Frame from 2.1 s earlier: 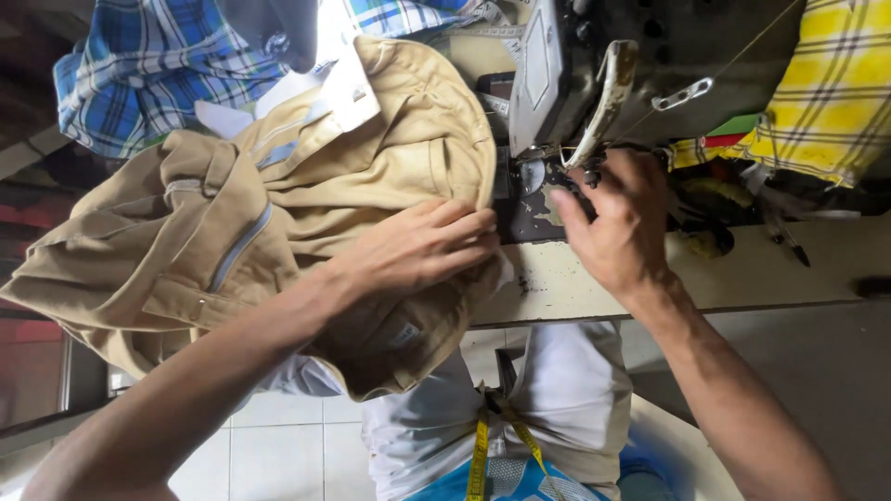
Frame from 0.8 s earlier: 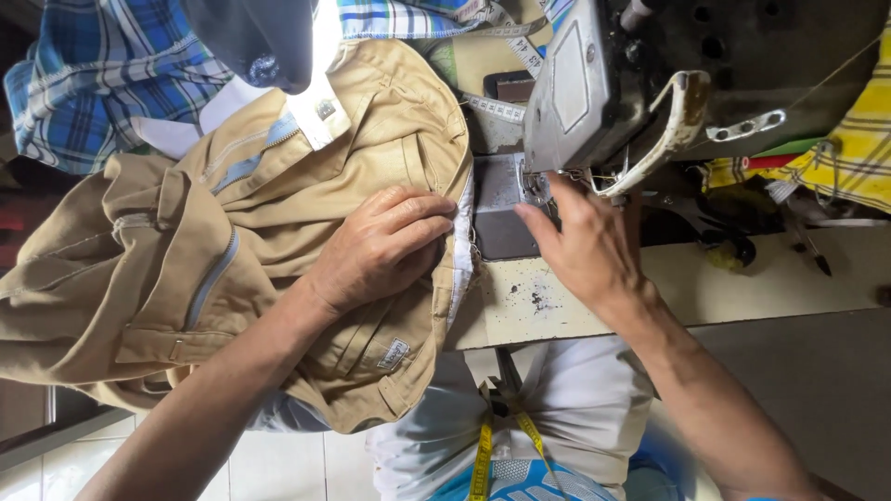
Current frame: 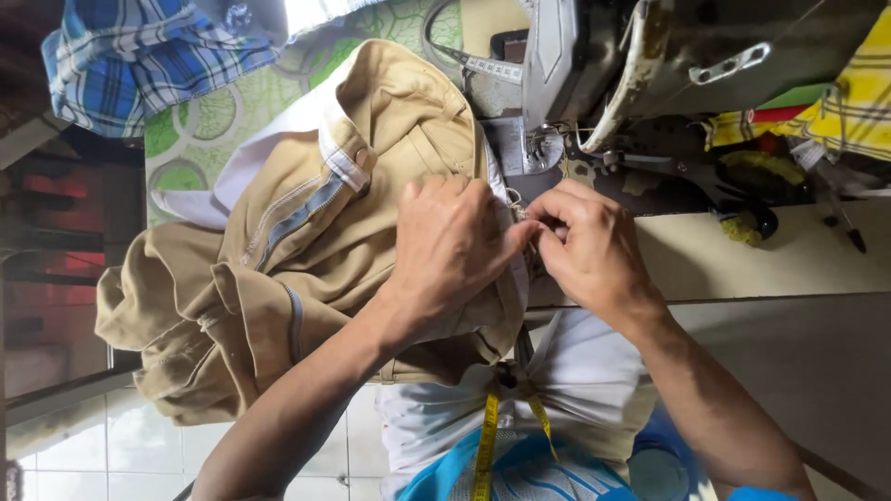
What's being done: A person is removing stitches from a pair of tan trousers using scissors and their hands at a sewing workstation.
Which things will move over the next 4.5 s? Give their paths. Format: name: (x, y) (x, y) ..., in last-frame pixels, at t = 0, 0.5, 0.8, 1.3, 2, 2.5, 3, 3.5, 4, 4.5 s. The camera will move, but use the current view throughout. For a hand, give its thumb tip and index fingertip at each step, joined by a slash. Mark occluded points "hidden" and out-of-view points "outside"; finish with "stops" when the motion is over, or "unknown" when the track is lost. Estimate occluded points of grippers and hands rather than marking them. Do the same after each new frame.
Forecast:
tan trousers: (334, 250) (329, 258) (328, 260) (327, 267) (325, 267) (326, 260) (326, 260) (329, 258) (342, 212) (343, 190)
left hand: (519, 227)/(486, 211) (484, 222)/(481, 221) (472, 224)/(469, 212) (487, 205)/(482, 192) (498, 208)/(480, 216) (499, 207)/(477, 213) (497, 212)/(480, 218) (480, 244)/(503, 230) (479, 204)/(520, 176) (481, 194)/(523, 164)
right hand: (537, 227)/(529, 227) (507, 232)/(521, 218) (519, 225)/(520, 235) (533, 221)/(526, 233) (522, 203)/(515, 203) (534, 200)/(527, 205) (541, 230)/(532, 227) (549, 234)/(532, 230) (578, 195)/(544, 179) (581, 184)/(545, 168)

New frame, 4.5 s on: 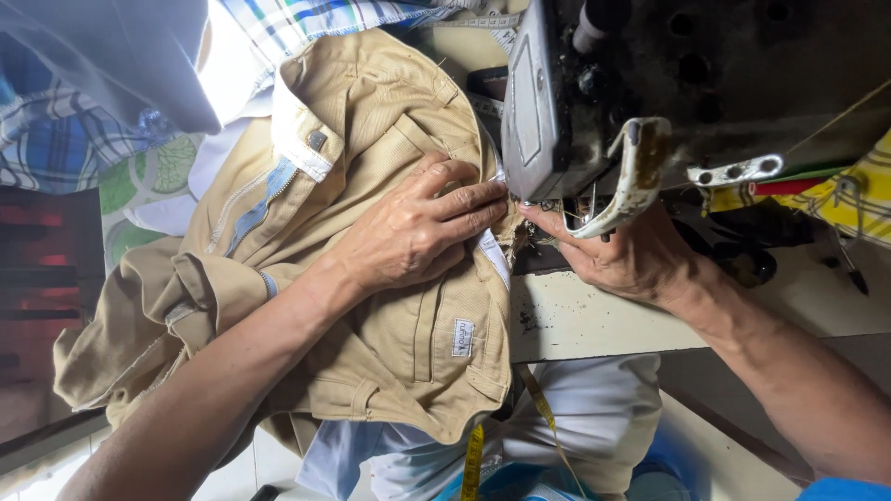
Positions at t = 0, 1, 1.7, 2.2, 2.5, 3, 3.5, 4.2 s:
tan trousers: (317, 244) (304, 225) (299, 231) (310, 230) (325, 269) (324, 278) stops
left hand: (466, 238)/(509, 209) (468, 230)/(511, 207) (461, 227)/(508, 209) (468, 221)/(508, 198) (492, 289)/(469, 291) (485, 353)/(473, 360) (467, 339)/(459, 330) (488, 299)/(478, 295)
right hand: (572, 224)/(532, 209) (566, 224)/(517, 215) (565, 226)/(518, 216) (557, 290)/(561, 297) (492, 396)/(515, 396) (511, 408)/(516, 394) (528, 325)/(524, 315) (518, 271)/(513, 267)

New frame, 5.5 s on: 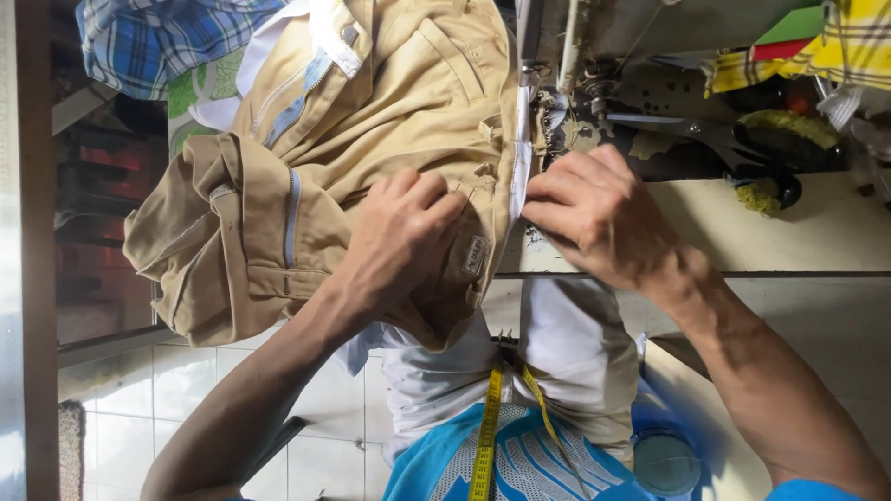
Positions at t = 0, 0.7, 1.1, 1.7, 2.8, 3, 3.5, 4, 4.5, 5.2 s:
tan trousers: (341, 167) (349, 162) (347, 160) (349, 158) (362, 147) (365, 146) (353, 149) (352, 134) (352, 139) (353, 142)
left hand: (465, 217)/(463, 210) (490, 217)/(504, 211) (491, 215)/(501, 205) (495, 210)/(502, 201) (521, 150)/(526, 146) (517, 140)/(523, 143) (480, 200)/(506, 170) (473, 143)/(492, 124) (476, 159)/(495, 133) (482, 170)/(503, 142)
right hand: (524, 214)/(529, 216) (558, 212)/(532, 215) (553, 211)/(523, 206) (554, 210)/(528, 208) (592, 173)/(564, 164) (586, 152)/(550, 128) (555, 152)/(530, 134) (525, 139)/(536, 118) (528, 137)/(532, 120) (529, 139)/(527, 124)

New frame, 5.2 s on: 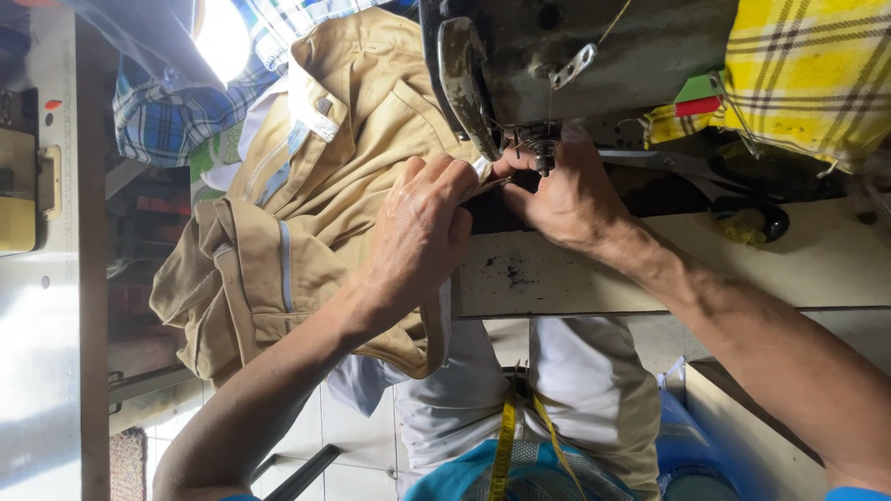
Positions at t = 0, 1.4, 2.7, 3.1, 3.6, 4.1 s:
left hand: (453, 220)/(468, 194) (481, 238)/(488, 218) (481, 197)/(477, 202) (486, 188)/(476, 201) (486, 182)/(477, 188) (475, 197)/(490, 181)
right hand: (502, 184)/(497, 172) (525, 226)/(512, 214) (525, 213)/(498, 212) (537, 221)/(512, 220) (537, 227)/(522, 230) (516, 220)/(503, 214)

